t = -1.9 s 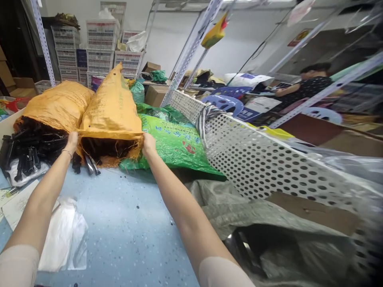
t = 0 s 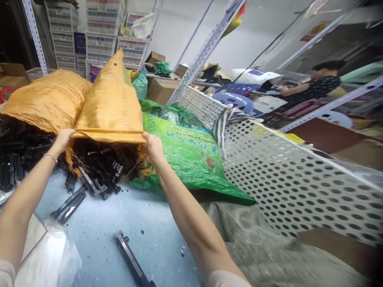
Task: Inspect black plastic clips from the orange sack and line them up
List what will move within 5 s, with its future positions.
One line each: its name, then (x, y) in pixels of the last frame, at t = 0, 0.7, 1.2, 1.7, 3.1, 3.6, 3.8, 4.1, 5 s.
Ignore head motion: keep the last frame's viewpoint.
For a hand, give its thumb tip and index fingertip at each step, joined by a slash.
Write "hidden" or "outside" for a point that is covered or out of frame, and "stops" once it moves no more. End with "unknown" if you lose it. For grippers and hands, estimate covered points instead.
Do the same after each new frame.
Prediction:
orange woven sack: (111, 108) (111, 115) (110, 133) stops
black plastic clip: hidden hidden hidden hidden hidden (109, 250) outside outside outside
left hand: (79, 133)/(79, 136) (68, 148)/(65, 138) (68, 178)/(77, 164) (13, 183)/(8, 189) outside/(98, 282) (108, 257)/(108, 245) (93, 282)/outside outside/(107, 284) (100, 286)/(99, 258)
right hand: (142, 134)/(140, 141) (144, 154)/(147, 149) (123, 227)/(118, 217) (142, 275)/(137, 260) (117, 251)/(116, 247) outside/(99, 278) outside/(120, 265) (114, 278)/(111, 273) (150, 255)/(149, 261)

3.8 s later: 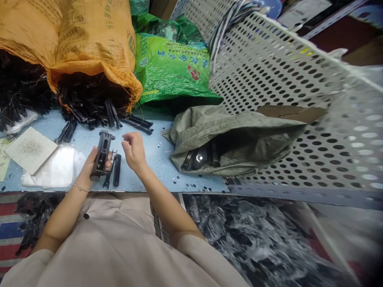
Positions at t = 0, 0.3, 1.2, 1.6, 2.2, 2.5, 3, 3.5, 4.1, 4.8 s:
black plastic clip: (102, 154) (103, 164) (106, 171) (106, 171) (106, 171) (106, 171) (106, 171) (106, 171) (107, 163) hidden
black plastic clip: hidden hidden (132, 141) (110, 147) (91, 141) (91, 138) (94, 153) (82, 160) (86, 156) (97, 162)
left hand: (99, 146)/(110, 153) (99, 149)/(109, 153) (105, 159)/(103, 150) (115, 152)/(110, 140) (94, 135)/(91, 129) (97, 138)/(92, 129) (97, 154)/(98, 140) (78, 150)/(80, 147) (82, 146)/(84, 144) (99, 147)/(101, 141)
right hand: (120, 146)/(116, 142) (112, 142)/(111, 149) (138, 144)/(137, 149) (125, 143)/(117, 138) (110, 130)/(113, 135) (118, 124)/(119, 135) (157, 71)/(145, 88) (138, 113)/(135, 109) (95, 170)/(100, 174) (102, 148)/(104, 145)

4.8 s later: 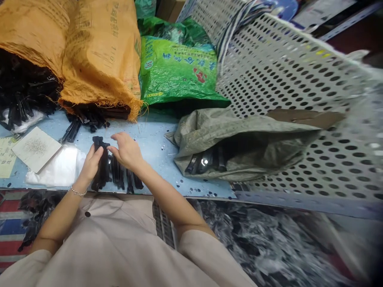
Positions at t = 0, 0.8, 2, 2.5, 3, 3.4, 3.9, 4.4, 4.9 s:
black plastic clip: hidden hidden (96, 149) (91, 159) (96, 163) (109, 161) (93, 157) (87, 162) (101, 170)
left hand: (102, 146)/(105, 141) (99, 153)/(94, 155) (98, 148)/(93, 136) (91, 151)/(93, 146) (94, 157)/(98, 157) (87, 168)/(83, 165) (83, 167)/(81, 168) (81, 169)/(77, 171) (75, 174)/(79, 162)
right hand: (106, 147)/(107, 145) (98, 126)/(101, 127) (102, 134)/(103, 147) (98, 175)/(103, 175) (133, 160)/(130, 153) (105, 176)/(106, 174) (96, 162)/(94, 167) (92, 164)/(90, 169) (104, 171)/(95, 181)

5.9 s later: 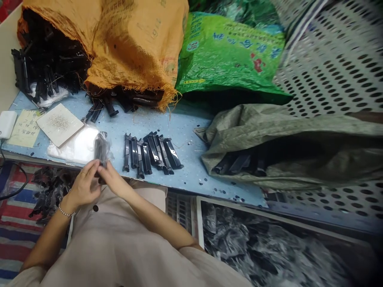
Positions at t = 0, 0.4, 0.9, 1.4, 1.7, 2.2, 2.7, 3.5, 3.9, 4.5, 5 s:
black plastic clip: (130, 152) (130, 152) (119, 153) (101, 136) (99, 134) (100, 141) (85, 156) hidden hidden hidden hidden
black plastic clip: (143, 158) (143, 158) (143, 158) (143, 158) (143, 158) (143, 158) (143, 158) (119, 146) (94, 134) (97, 156) hidden
small clear plastic bag: hidden hidden hidden (85, 144) (86, 145) (83, 146) (86, 153) hidden hidden hidden hidden
left hand: (96, 179)/(98, 163) (55, 190)/(59, 187) (90, 151)/(88, 150) (85, 147)/(79, 145) (87, 146)/(80, 145) (74, 148)/(79, 140) (90, 187)/(97, 174) (95, 144)/(95, 146) (88, 144)/(85, 146) (89, 165)/(97, 149) (66, 192)/(70, 189)

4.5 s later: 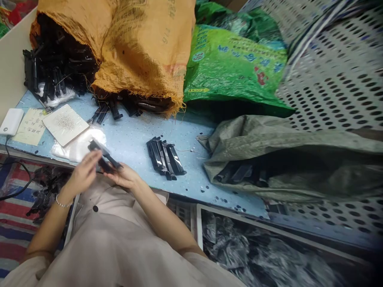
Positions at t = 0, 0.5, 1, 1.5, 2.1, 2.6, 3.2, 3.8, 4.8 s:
black plastic clip: (176, 159) (176, 159) (176, 159) (176, 159) (176, 159) (176, 159) (125, 153) (101, 139) (105, 137)
black plastic clip: (157, 155) (157, 149) (134, 160) (98, 135) (102, 159) hidden hidden hidden hidden
small clear plastic bag: hidden hidden hidden (89, 150) (94, 143) (58, 177) hidden hidden hidden
left hand: (93, 166)/(102, 150) (68, 191)/(72, 188) (95, 147)/(94, 148) (90, 144)/(88, 144) (84, 152)/(92, 140) (72, 198)/(77, 189) (98, 151)/(96, 150) (84, 144)/(81, 146) (84, 146)/(81, 146)
right hand: (106, 166)/(105, 167) (153, 157)/(155, 149) (141, 152)/(137, 152) (98, 143)/(97, 145) (104, 163)/(101, 166) (126, 166)/(121, 158) (131, 164)/(128, 159) (101, 148)/(103, 146) (105, 149)/(106, 147)

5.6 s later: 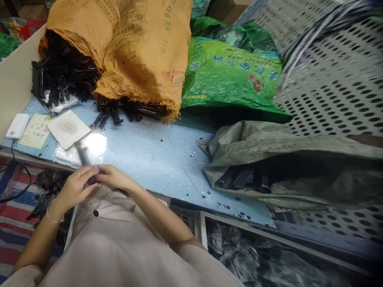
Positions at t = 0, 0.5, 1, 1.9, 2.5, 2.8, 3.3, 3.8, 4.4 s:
black plastic clip: (116, 115) (119, 119) (123, 158) (150, 166) stops
black plastic clip: hidden hidden hidden hidden (120, 117) (126, 148) (131, 153) (124, 166) (134, 162)
black plastic clip: (101, 120) (101, 120) (101, 120) (101, 120) (101, 120) (101, 120) (101, 120) (104, 122) (123, 149)
left hand: (91, 186)/(97, 171) (80, 195)/(81, 196) (125, 157)/(122, 150) (130, 157)/(129, 155) (122, 121)/(120, 122) (132, 143)/(133, 144) (139, 149)/(137, 149) (127, 155)/(124, 159) (129, 142)/(128, 139)
right hand: (94, 172)/(91, 170) (120, 128)/(121, 125) (129, 152)/(128, 146) (135, 104)/(135, 104) (124, 123)/(123, 116) (139, 146)/(136, 139) (145, 140)/(140, 144) (113, 130)/(109, 131) (132, 128)/(130, 137)

